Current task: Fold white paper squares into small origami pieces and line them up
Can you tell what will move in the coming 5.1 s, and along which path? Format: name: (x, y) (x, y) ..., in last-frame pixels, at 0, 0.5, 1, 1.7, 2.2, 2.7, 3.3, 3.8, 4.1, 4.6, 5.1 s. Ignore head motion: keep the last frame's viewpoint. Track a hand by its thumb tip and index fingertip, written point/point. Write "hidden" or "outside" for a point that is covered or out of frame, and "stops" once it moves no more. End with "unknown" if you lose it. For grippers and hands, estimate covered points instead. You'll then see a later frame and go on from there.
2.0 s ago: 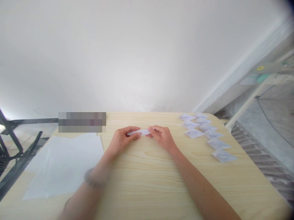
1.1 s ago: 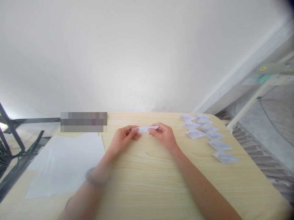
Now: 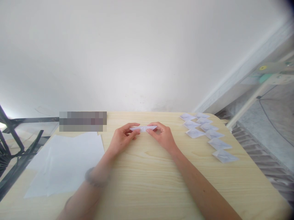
folded white origami piece: (143, 128) (142, 130) (143, 130) (143, 129) (143, 130) (143, 133) (142, 136) (143, 131) (142, 128) (142, 131) (140, 132)
left hand: (139, 131)/(139, 126) (136, 133)/(140, 130) (135, 131)/(138, 129) (135, 131)/(138, 129) (135, 133)/(140, 134) (142, 136)/(144, 132) (141, 139)/(143, 134) (137, 133)/(138, 131) (134, 129)/(135, 128) (135, 130)/(135, 128) (139, 135)/(141, 130)
right hand: (149, 130)/(148, 127) (150, 131)/(147, 130) (151, 129)/(149, 131) (151, 132)/(148, 130) (150, 131)/(147, 129) (147, 136)/(144, 133) (145, 139)/(143, 136) (148, 133)/(146, 130) (152, 128)/(150, 125) (151, 129)/(149, 130) (150, 130)/(147, 128)

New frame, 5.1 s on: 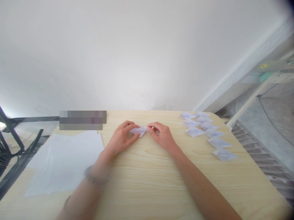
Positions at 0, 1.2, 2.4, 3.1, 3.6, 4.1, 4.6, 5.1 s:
folded white origami piece: (140, 131) (142, 131) (144, 131) (146, 131) (147, 128) (145, 130) (145, 129) (144, 125)
left hand: (139, 134)/(141, 128) (137, 130)/(137, 134) (136, 133)/(137, 127) (137, 132)/(137, 127) (138, 133)/(139, 126) (138, 135)/(138, 129) (137, 128)/(139, 124) (136, 128)/(136, 124)
right hand: (150, 129)/(147, 127) (152, 130)/(148, 127) (156, 129)/(151, 129) (158, 136)/(153, 129) (158, 126)/(158, 130) (156, 129)/(155, 133) (155, 126)/(154, 128) (154, 124)/(153, 123)

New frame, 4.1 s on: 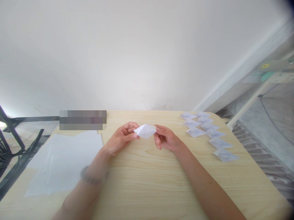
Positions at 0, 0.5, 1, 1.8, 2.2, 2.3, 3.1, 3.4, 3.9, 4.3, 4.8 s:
folded white origami piece: (145, 131) (145, 129) (144, 125) (144, 129) (143, 132) (143, 132) (142, 135) (142, 134) (142, 134) (142, 130) (142, 129)
left hand: (138, 136)/(139, 130) (137, 128)/(139, 125) (136, 129)/(136, 124) (136, 130)/(137, 128) (139, 137)/(144, 131) (140, 137)/(144, 131) (141, 138)/(143, 132) (141, 138)/(143, 133) (142, 138)/(143, 133) (140, 134)/(139, 128) (138, 131)/(136, 129)
right hand: (156, 129)/(155, 133) (156, 126)/(154, 128) (155, 125)/(153, 123) (151, 128)/(148, 125) (146, 134)/(143, 130) (146, 135)/(143, 131) (145, 138)/(143, 133) (145, 138)/(142, 133) (146, 136)/(143, 133) (148, 134)/(144, 130) (150, 132)/(147, 129)

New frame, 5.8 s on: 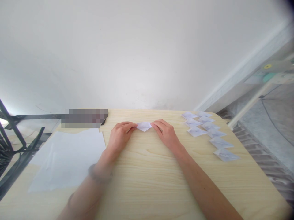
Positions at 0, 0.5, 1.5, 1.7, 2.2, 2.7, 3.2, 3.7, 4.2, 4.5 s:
folded white origami piece: (144, 126) (145, 126) (150, 126) (161, 130) (200, 142) stops
white paper sheet: hidden hidden hidden hidden hidden hidden hidden (85, 152) (83, 152) (86, 158)
left hand: (134, 128)/(137, 126) (137, 128)/(137, 126) (140, 130)/(141, 130) (141, 132)/(143, 132) (146, 135)/(149, 135) (148, 138)/(151, 135) (148, 138)/(150, 134) (104, 143)/(104, 133) (89, 153)/(90, 140) (92, 153)/(94, 144)
right hand: (155, 126)/(150, 126) (155, 126)/(155, 125) (162, 124)/(159, 123) (176, 127)/(172, 127) (218, 143)/(213, 142) (218, 140)/(216, 139) (171, 147)/(166, 146) (149, 136)/(146, 135) stops

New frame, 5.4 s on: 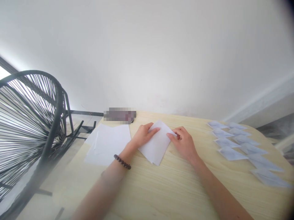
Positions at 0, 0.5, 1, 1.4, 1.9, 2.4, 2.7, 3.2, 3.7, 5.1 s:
white paper sheet: (156, 142) (160, 139) (164, 136) (166, 134) (167, 137) (166, 136) (165, 135) (163, 135) (164, 136) (164, 139)
left hand: (159, 129)/(157, 132) (157, 129)/(157, 131) (162, 133)/(161, 128) (160, 129)/(162, 125) (159, 126)/(162, 125) (160, 129)/(160, 124) (161, 130)/(161, 125) (160, 132)/(159, 126) (162, 132)/(161, 128) (161, 130)/(161, 131)
right hand: (169, 134)/(170, 134) (176, 130)/(172, 134) (173, 132)/(172, 137) (177, 133)/(170, 128) (177, 133)/(173, 132) (181, 134)/(171, 129) (178, 131)/(171, 124) (172, 135)/(169, 127) (172, 134)/(170, 129) (171, 133)/(169, 131)

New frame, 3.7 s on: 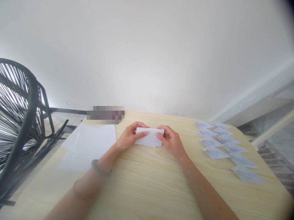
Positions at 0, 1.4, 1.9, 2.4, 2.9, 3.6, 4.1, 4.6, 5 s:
white paper sheet: (149, 137) (149, 140) (149, 140) (149, 141) (149, 143) (149, 146) (149, 148) (149, 149) (147, 147)
left hand: (147, 133)/(147, 129) (147, 131)/(148, 132) (147, 131)/(148, 131) (147, 131)/(148, 131) (148, 133)/(149, 133) (149, 135)/(149, 137) (149, 135)/(150, 138) (150, 136)/(150, 139) (148, 134)/(148, 136)
right hand: (159, 135)/(157, 129) (158, 134)/(156, 132) (158, 134)/(156, 132) (158, 134)/(156, 132) (157, 135)/(155, 135) (154, 136)/(152, 137) (154, 136)/(153, 140) (155, 138)/(153, 141) (162, 139)/(162, 144)

